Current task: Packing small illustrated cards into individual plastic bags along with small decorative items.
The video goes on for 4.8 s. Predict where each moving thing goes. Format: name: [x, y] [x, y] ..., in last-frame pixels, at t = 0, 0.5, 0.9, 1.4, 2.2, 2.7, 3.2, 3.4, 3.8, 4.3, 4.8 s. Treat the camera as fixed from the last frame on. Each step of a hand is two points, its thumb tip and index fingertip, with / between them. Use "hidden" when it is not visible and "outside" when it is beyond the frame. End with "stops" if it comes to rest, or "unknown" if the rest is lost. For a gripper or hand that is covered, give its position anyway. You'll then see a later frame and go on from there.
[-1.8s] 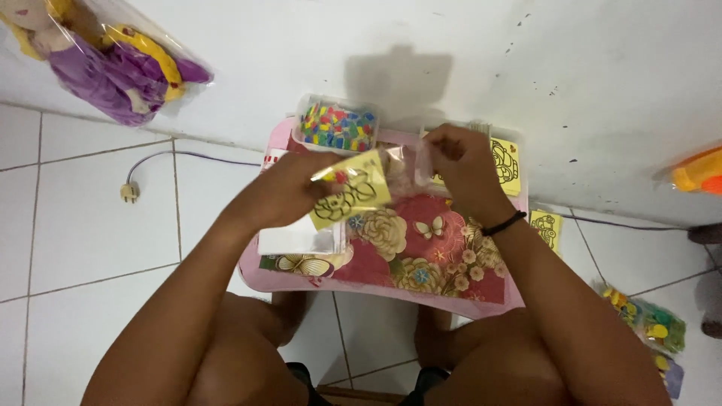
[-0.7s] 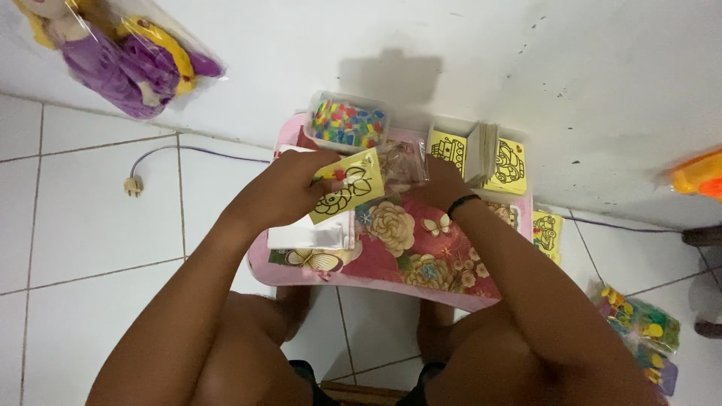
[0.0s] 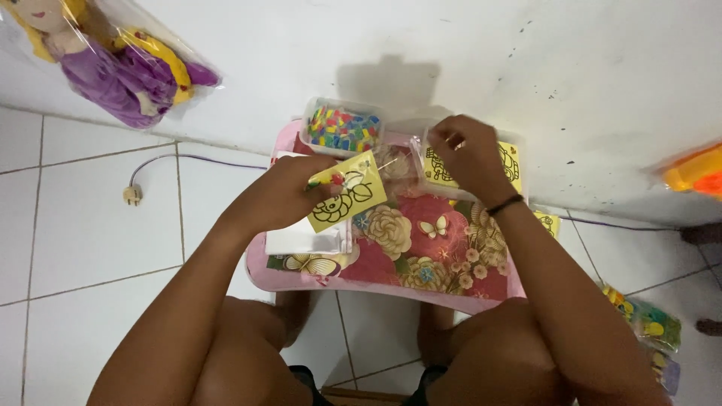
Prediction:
clear bag with yellow flower card and colored pieces: [351, 189] [371, 195] [390, 193] [393, 188] [390, 180] [388, 175] [389, 175] [389, 178] [391, 184] [392, 189] [392, 192]
left hand: [329, 189]/[351, 162] [343, 191]/[363, 178] [366, 185]/[384, 170] [385, 204]/[384, 170] [384, 196]/[382, 161] [382, 190]/[376, 158] [382, 192]/[377, 160] [384, 195]/[379, 166] [387, 184]/[387, 167] [385, 180]/[390, 169] [382, 183]/[392, 175]
right hand: [431, 135]/[432, 132] [441, 166]/[437, 165] [431, 178]/[425, 170] [431, 175]/[430, 171] [482, 143]/[442, 152] [436, 181]/[433, 160] [429, 172]/[429, 153] [433, 175]/[429, 161] [437, 192]/[432, 181] [431, 187]/[424, 186] [421, 194]/[412, 194]

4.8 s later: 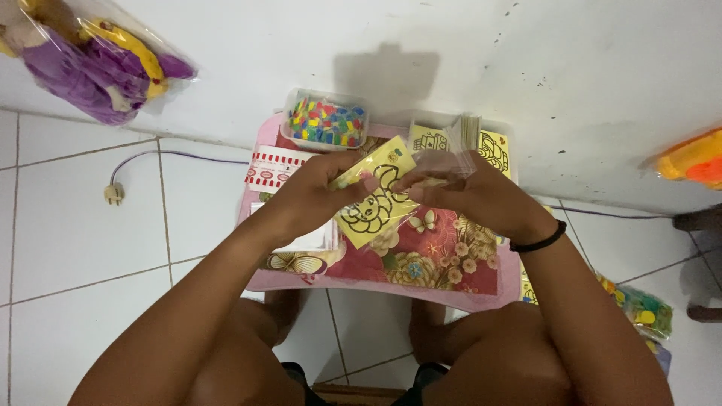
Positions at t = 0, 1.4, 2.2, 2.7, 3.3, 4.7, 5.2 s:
clear bag with yellow flower card and colored pieces: [379, 189] [402, 185] [398, 194] [396, 195] [396, 195] [391, 179] [381, 180]
left hand: [367, 181]/[379, 171] [367, 171]/[375, 162] [356, 165]/[362, 152] [354, 161]/[362, 149] [350, 159]/[353, 115] [352, 158]/[367, 139] [348, 158]/[365, 146]
right hand: [408, 192]/[400, 191] [434, 158]/[430, 158] [430, 171]/[422, 169] [429, 173]/[421, 170] [430, 171]/[425, 173] [431, 165]/[417, 140] [429, 162]/[426, 142]

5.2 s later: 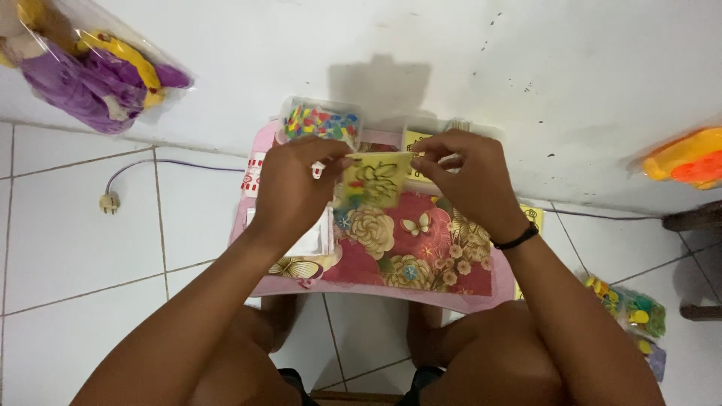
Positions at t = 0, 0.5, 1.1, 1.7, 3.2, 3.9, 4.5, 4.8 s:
clear bag with yellow flower card and colored pieces: [372, 182] [379, 182] [388, 191] [392, 191] [398, 172] [404, 172] [424, 180] [483, 171]
left hand: [340, 161]/[356, 149] [343, 162]/[353, 151] [345, 163]/[356, 154] [346, 160]/[356, 155] [359, 161]/[356, 149] [362, 160]/[356, 149] [367, 167]/[371, 156] [390, 191]/[404, 174]
right hand: [419, 164]/[415, 145] [411, 160]/[411, 151] [424, 159]/[421, 157] [425, 153]/[421, 154] [431, 154]/[423, 162] [436, 159]/[426, 165] [450, 174]/[446, 166] [506, 174]/[499, 165]

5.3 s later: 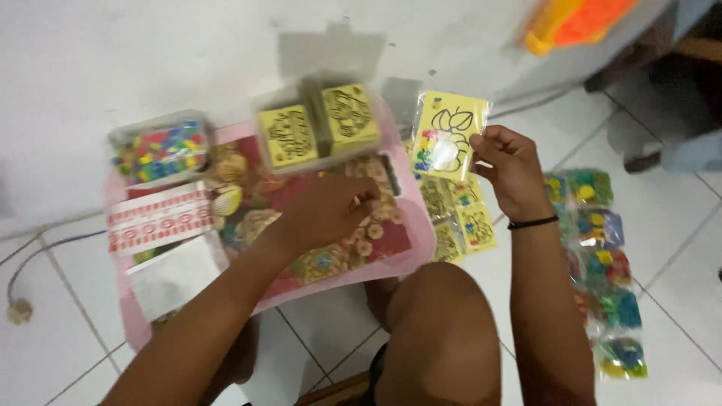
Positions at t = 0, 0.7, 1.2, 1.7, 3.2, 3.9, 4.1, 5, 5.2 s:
clear bag with yellow flower card and colored pieces: [449, 136] [482, 230] [479, 223] [485, 229] [485, 229] hidden hidden hidden hidden
left hand: [365, 203]/[375, 198] [440, 207]/[444, 206] [442, 202]/[447, 205] [437, 202]/[442, 204] [310, 181]/[317, 176] [176, 262]/[192, 244] [160, 264]/[175, 247] stops
right hand: [473, 138]/[476, 144] [497, 230]/[498, 226] [453, 238]/[456, 233] [433, 256]/[439, 234] [369, 177]/[370, 163] [305, 243]/[310, 226] [292, 243]/[297, 232] [246, 236]/[246, 239] [243, 239]/[248, 245]

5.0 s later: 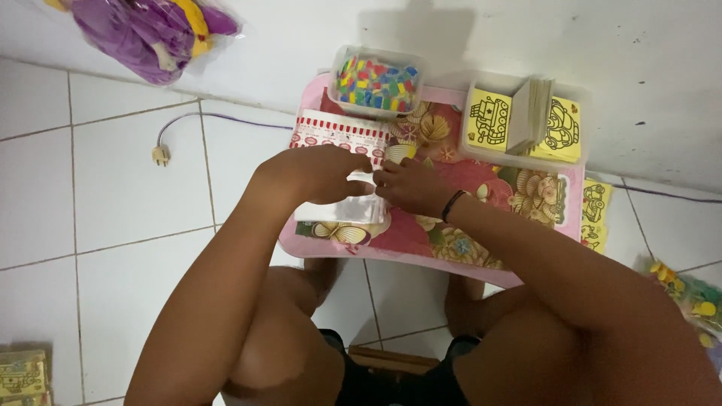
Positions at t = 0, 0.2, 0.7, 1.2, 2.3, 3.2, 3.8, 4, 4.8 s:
empty clear plastic bag: [341, 204] [341, 204] [358, 207] [348, 200] [426, 126] [436, 159] [428, 103] [425, 95] [499, 142]
left hand: [360, 186]/[366, 172] [360, 186]/[366, 171] [366, 186]/[367, 171] [372, 186]/[369, 175] [406, 158]/[411, 110] [421, 173]/[425, 157] [402, 123]/[396, 123] [399, 116]/[399, 123] [478, 161]/[459, 161]
right hand: [388, 189]/[387, 192] [390, 191]/[393, 198] [410, 200]/[402, 200] [366, 194]/[385, 199] [460, 107]/[457, 99] [455, 156]/[460, 102] [485, 118]/[484, 106] [476, 130]/[472, 120] [532, 150]/[534, 135]

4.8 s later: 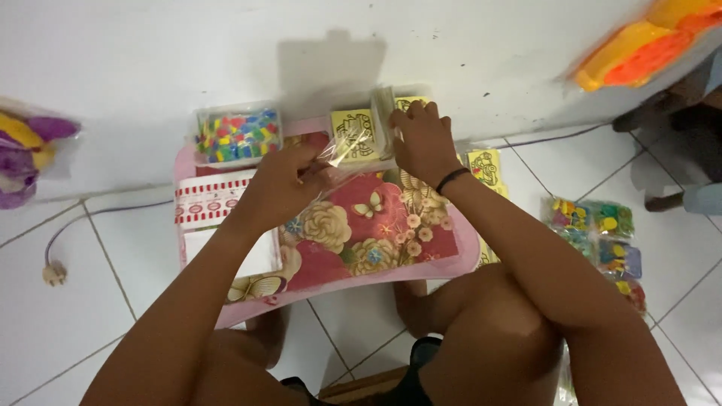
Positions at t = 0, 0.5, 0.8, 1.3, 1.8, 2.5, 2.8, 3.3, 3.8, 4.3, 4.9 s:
empty clear plastic bag: [347, 149] [376, 151] [383, 154] [382, 156] [379, 158] [368, 153] [364, 154] [358, 152] [339, 156] [304, 169] [295, 163]
yellow card with car drawing: hidden hidden hidden hidden hidden [382, 113] [382, 116] [390, 98] [386, 100] [370, 87] [353, 77]
left hand: [330, 173]/[318, 178] [350, 168]/[344, 177] [355, 171]/[357, 173] [353, 167]/[355, 175] [350, 173]/[352, 175] [345, 175]/[344, 175] [340, 171]/[338, 175] [334, 173]/[326, 183] [319, 170]/[322, 171] [294, 179]/[297, 182] [283, 176]/[261, 196]
right hand: [401, 141]/[397, 128] [410, 142]/[401, 142] [394, 138]/[395, 142] [393, 169]/[386, 124] [389, 177]/[381, 127] [392, 137]/[387, 121] [389, 135]/[399, 129] [414, 106]/[419, 99] [423, 97]/[413, 83] [409, 96]/[404, 84] [401, 100]/[393, 80]

